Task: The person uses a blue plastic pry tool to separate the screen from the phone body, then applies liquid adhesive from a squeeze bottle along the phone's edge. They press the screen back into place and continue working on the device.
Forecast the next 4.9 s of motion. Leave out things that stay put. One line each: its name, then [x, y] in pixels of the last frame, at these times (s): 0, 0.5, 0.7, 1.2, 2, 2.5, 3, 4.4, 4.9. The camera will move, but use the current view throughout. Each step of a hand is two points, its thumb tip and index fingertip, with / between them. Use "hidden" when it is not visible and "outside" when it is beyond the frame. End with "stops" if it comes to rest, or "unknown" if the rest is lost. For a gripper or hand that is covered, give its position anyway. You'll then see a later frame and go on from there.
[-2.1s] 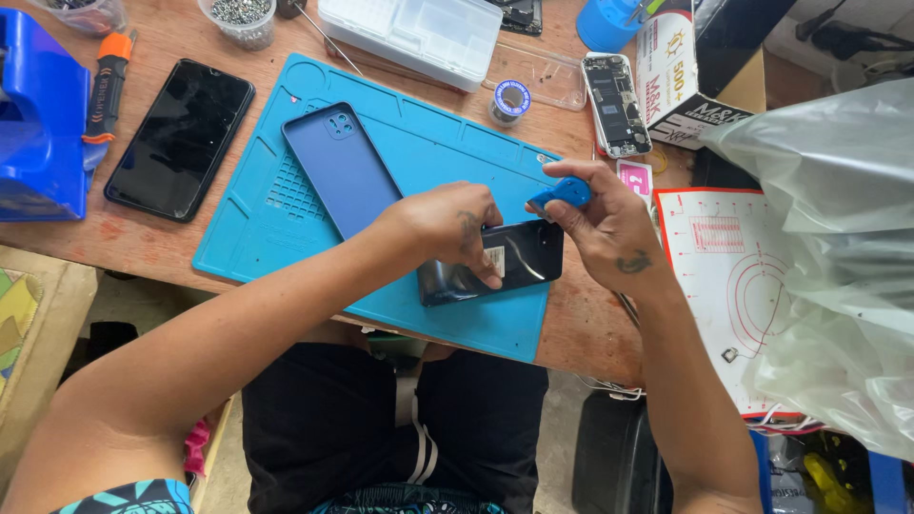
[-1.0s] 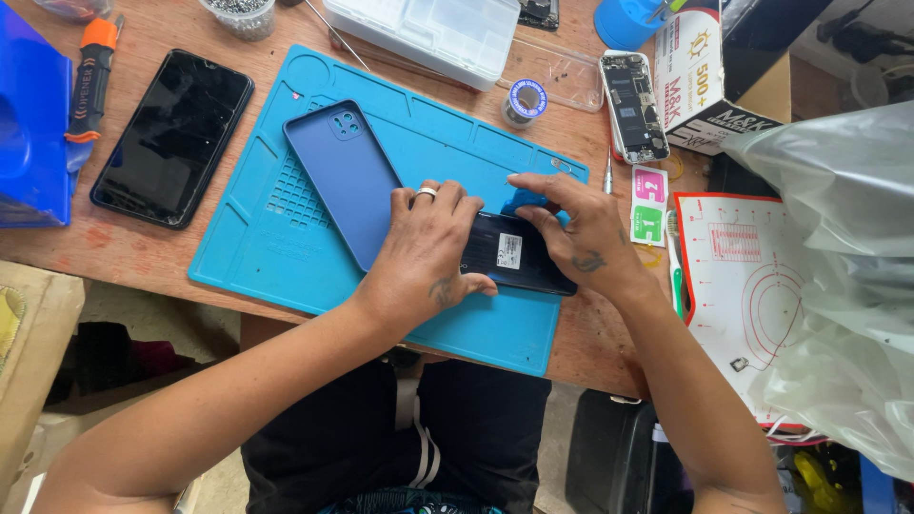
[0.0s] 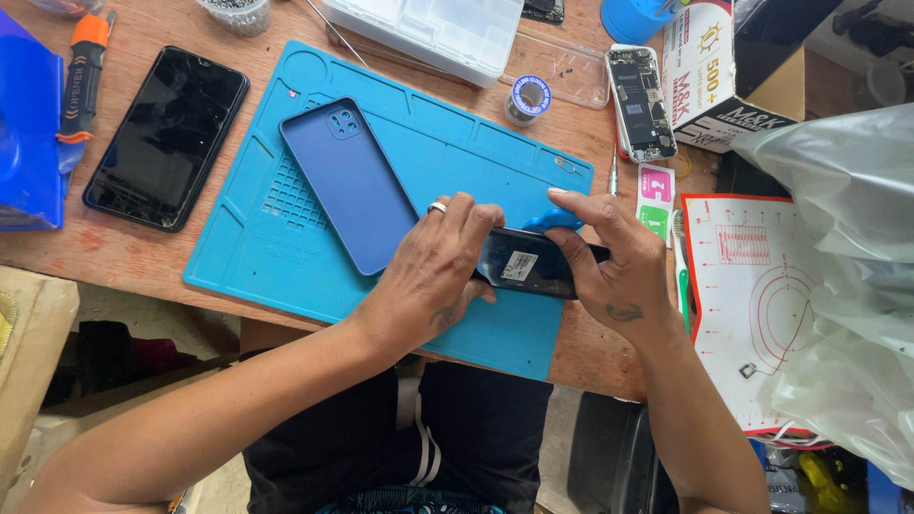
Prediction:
dark phone with white sticker: [523, 263] [523, 264] [523, 264] [521, 265] [516, 266] [523, 270] [523, 271] [518, 279] [518, 281]
blue plastic pry tool: [554, 220] [550, 222] [546, 222] [538, 227] [525, 239] [541, 230] [540, 232] [537, 238] [536, 246]
left hand: [489, 291]/[499, 219] [484, 292]/[498, 220] [484, 293]/[498, 223] [484, 294]/[494, 221] [483, 287]/[494, 228] [480, 286]/[498, 231] [481, 286]/[498, 234] [472, 285]/[494, 249] [482, 285]/[493, 252]
right hand: [549, 235]/[557, 192] [541, 236]/[550, 193] [541, 236]/[548, 202] [537, 240]/[541, 206] [530, 248]/[536, 224] [538, 247]/[537, 198] [535, 253]/[534, 202] [528, 266]/[527, 193] [523, 268]/[531, 204]

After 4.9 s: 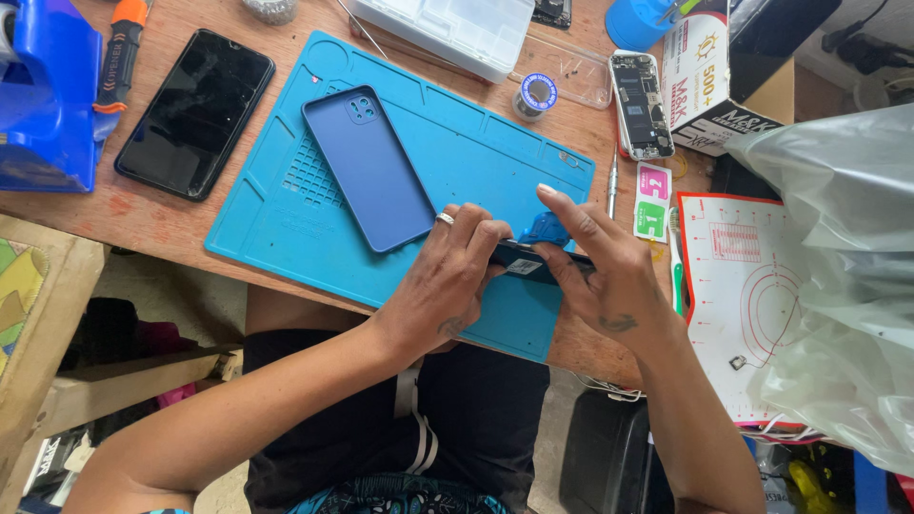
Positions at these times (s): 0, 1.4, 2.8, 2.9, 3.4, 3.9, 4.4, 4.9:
blue plastic pry tool: [547, 228] [563, 218] [560, 221] [559, 221] [559, 224] [552, 231] [550, 229] [558, 219]
left hand: [493, 267]/[506, 234] [525, 236]/[499, 187] [517, 245]/[503, 207] [520, 246]/[503, 208] [522, 243]/[501, 213] [520, 242]/[495, 214] [508, 242]/[501, 209] [520, 245]/[501, 209]
right hand: [534, 251]/[544, 186] [548, 236]/[566, 169] [548, 246]/[553, 181] [549, 246]/[553, 183] [547, 248]/[552, 186] [541, 249]/[545, 191] [546, 243]/[547, 195] [546, 242]/[551, 176]

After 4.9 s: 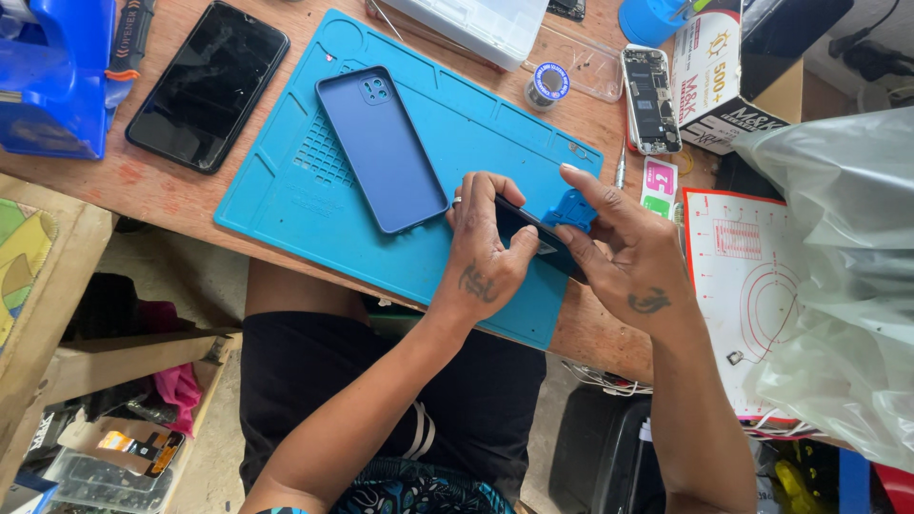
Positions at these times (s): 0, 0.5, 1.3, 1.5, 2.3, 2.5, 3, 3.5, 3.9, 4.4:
blue plastic pry tool: [573, 210] [572, 215] [572, 215] [570, 216] [566, 221] [568, 214] [565, 213] [604, 235] [591, 232] [565, 212]
left hand: [532, 236]/[514, 198] [535, 233]/[512, 201] [531, 230]/[510, 199] [527, 226]/[507, 198] [512, 233]/[511, 192] [527, 224]/[509, 193] [528, 235]/[511, 193] [541, 216]/[525, 192] [542, 213]/[526, 185] [532, 211]/[524, 184]
right hand: [559, 233]/[568, 167] [559, 237]/[571, 173] [558, 234]/[574, 176] [558, 236]/[574, 178] [555, 233]/[570, 186] [557, 234]/[569, 179] [555, 234]/[564, 172] [591, 241]/[622, 206] [581, 238]/[602, 206] [558, 220]/[574, 185]

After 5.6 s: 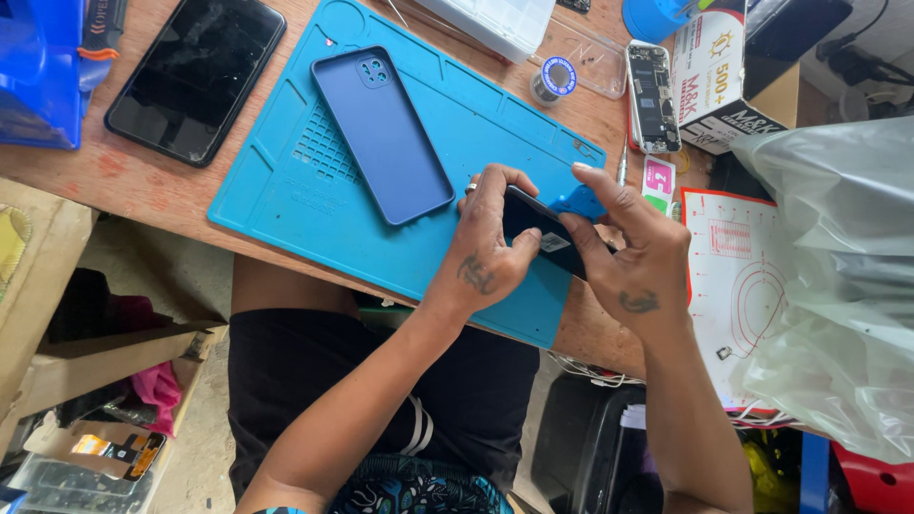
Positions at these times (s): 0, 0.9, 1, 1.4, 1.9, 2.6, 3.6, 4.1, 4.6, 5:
dark phone with white sticker: [557, 237] [553, 240] [554, 241] [551, 243] [553, 244] [553, 248] [558, 242] [573, 252] [628, 292] [637, 298]
blue plastic pry tool: [580, 201] [575, 203] [575, 200] [571, 206] [570, 215] [571, 213] [572, 198] [586, 201] [649, 253] [661, 258]
left hand: [535, 239]/[527, 193] [539, 225]/[524, 195] [537, 227]/[523, 196] [530, 226]/[520, 202] [531, 228]/[517, 203] [557, 227]/[527, 216] [546, 208]/[530, 190] [545, 225]/[537, 194] [606, 270]/[599, 246] [615, 271]/[610, 246]
right hand: [564, 221]/[582, 168] [558, 225]/[571, 162] [558, 223]/[568, 161] [554, 230]/[567, 165] [554, 234]/[566, 171] [563, 236]/[567, 176] [649, 218]/[682, 174] [696, 247]/[706, 236] outside outside

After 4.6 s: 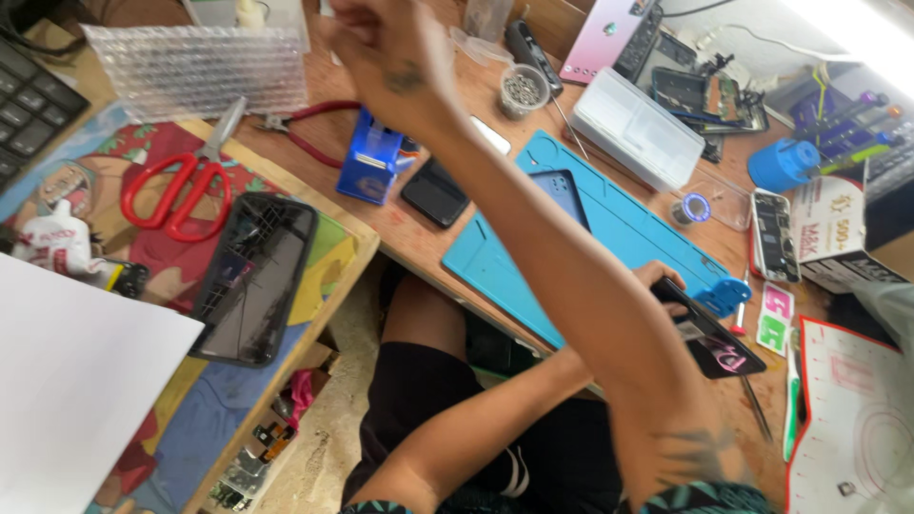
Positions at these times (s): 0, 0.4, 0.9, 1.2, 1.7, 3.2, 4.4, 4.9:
dark phone with white sticker: [707, 331] [717, 334] [676, 321] [654, 314] [658, 298] [652, 294] [654, 280] [654, 277]
blue plastic pry tool: [724, 297] [737, 299] [691, 284] [666, 275] [662, 259] stops
small translucent squeeze bottle: hidden hidden [607, 311] [679, 387] [679, 365] [731, 307] [608, 194] [610, 192]
clear plastic compartment box: [637, 130] [637, 130] [637, 130] [637, 130] [637, 130] [637, 130] [637, 130] [574, 87]
left hand: [685, 311]/[677, 291] [694, 311]/[688, 289] [617, 279]/[615, 261] [632, 293]/[623, 273] [633, 280]/[624, 263] [634, 279]/[624, 264] [624, 274]/[616, 258] [625, 273]/[617, 261]
right hand: [317, 15]/outside [224, 19]/[232, 11] [641, 285]/[629, 267] [701, 375]/[699, 362] [646, 375]/[693, 340] [704, 326]/[708, 286] [628, 228]/[611, 177] [592, 140]/[601, 66]

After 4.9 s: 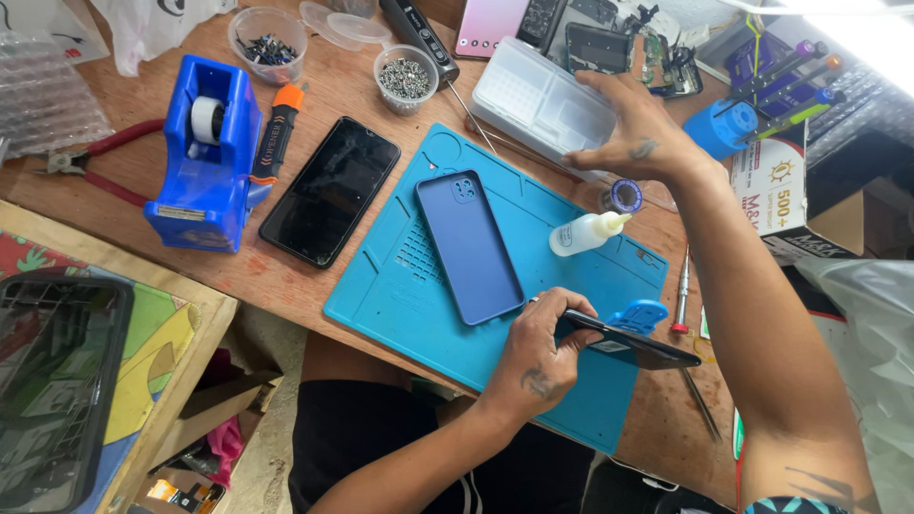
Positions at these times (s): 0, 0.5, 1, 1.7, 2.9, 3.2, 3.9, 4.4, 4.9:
small translucent squeeze bottle: [587, 233] [587, 233] [587, 233] [587, 233] [763, 369] [733, 388] [753, 375] [653, 231] [640, 203]
clear plastic compartment box: [550, 109] [579, 134] stops
right hand: [572, 163]/[586, 77] [590, 114]/[601, 63] [515, 58]/[549, 51] [568, 54]/[586, 51] [738, 393]/[770, 338] [705, 409]/[732, 362] [728, 390]/[756, 351] [632, 249]/[653, 221] [620, 214]/[646, 201]

